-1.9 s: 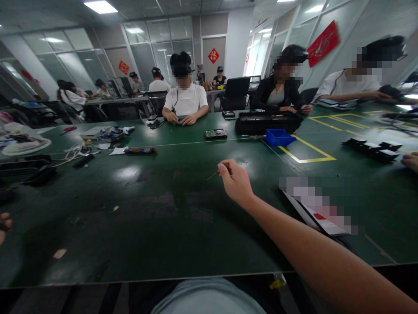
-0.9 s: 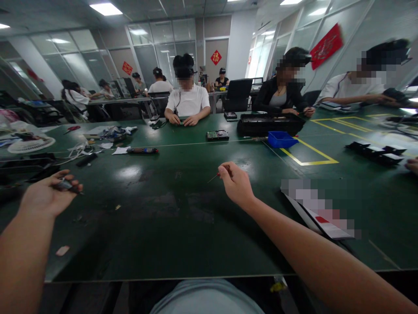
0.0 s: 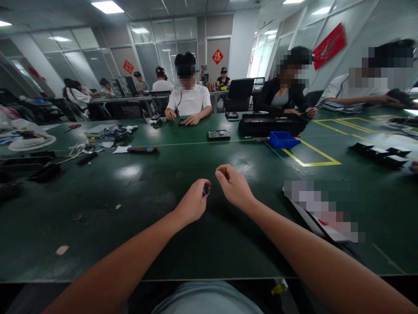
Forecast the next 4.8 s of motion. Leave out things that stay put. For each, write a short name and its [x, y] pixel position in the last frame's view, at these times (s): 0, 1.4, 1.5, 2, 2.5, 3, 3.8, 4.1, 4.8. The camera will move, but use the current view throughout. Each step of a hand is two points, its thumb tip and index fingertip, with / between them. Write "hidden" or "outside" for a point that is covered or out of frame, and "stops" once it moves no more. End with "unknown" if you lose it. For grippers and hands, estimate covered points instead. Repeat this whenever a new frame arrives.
black cylindrical flashlight body: [206, 189] [197, 182] stops
left hand: [205, 193]/[212, 185] [203, 186]/[204, 174] stops
right hand: [218, 172]/[216, 173] [220, 172]/[217, 171] [219, 173]/[216, 172] [217, 174]/[216, 172] [220, 171]/[220, 172] [214, 174]/[222, 180] [216, 179]/[212, 179] [217, 173]/[213, 171] [219, 171]/[216, 172]

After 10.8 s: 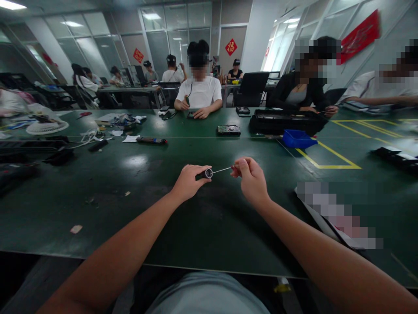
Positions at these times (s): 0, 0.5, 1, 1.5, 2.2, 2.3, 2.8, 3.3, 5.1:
left hand: [211, 180]/[212, 167] [210, 180]/[212, 168] [209, 180]/[211, 169] [208, 181]/[209, 170] [216, 174]/[214, 175] [215, 177]/[219, 175] [213, 175]/[214, 174] [210, 171]/[209, 170] unknown
right hand: [241, 159]/[235, 164] [232, 163]/[228, 166] [235, 163]/[231, 165] [236, 162]/[233, 166] [240, 159]/[236, 162] [243, 158]/[238, 160] [243, 158]/[237, 159] [241, 159]/[236, 160] [236, 161]/[231, 164]

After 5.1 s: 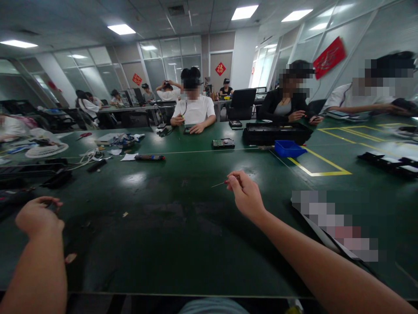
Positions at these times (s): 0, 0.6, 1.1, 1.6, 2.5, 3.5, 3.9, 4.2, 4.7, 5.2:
black cylindrical flashlight body: hidden hidden [91, 195] [177, 192] [203, 190] stops

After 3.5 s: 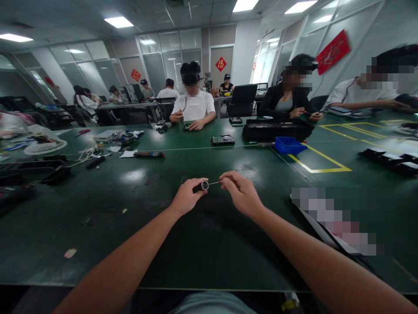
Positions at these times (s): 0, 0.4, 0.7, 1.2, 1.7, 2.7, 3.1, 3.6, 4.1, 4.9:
small red-handled screwdriver: [220, 181] [220, 183] [222, 179] [227, 177] [225, 178] [223, 179] [222, 181] [222, 182] [224, 178] [224, 179]
right hand: [224, 179]/[219, 181] [225, 178]/[219, 177] [227, 173]/[224, 175] [232, 168]/[230, 173] [230, 171]/[226, 174] [228, 174]/[225, 176] [223, 175]/[226, 182] [226, 176]/[222, 176] [230, 169]/[227, 175] [230, 172]/[226, 176]

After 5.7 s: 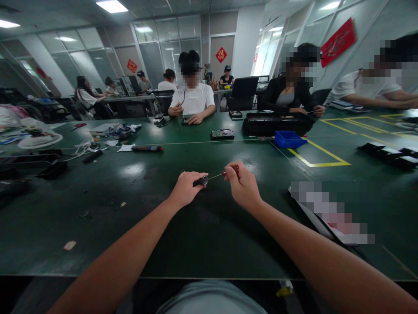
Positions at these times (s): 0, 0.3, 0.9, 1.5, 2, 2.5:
black cylindrical flashlight body: [201, 181] [200, 181] [200, 182] [200, 182] [193, 172] hidden
left hand: [204, 185]/[209, 175] [204, 185]/[208, 175] [204, 186]/[209, 175] [203, 186]/[207, 176] [198, 173]/[197, 166] [204, 182]/[208, 179]

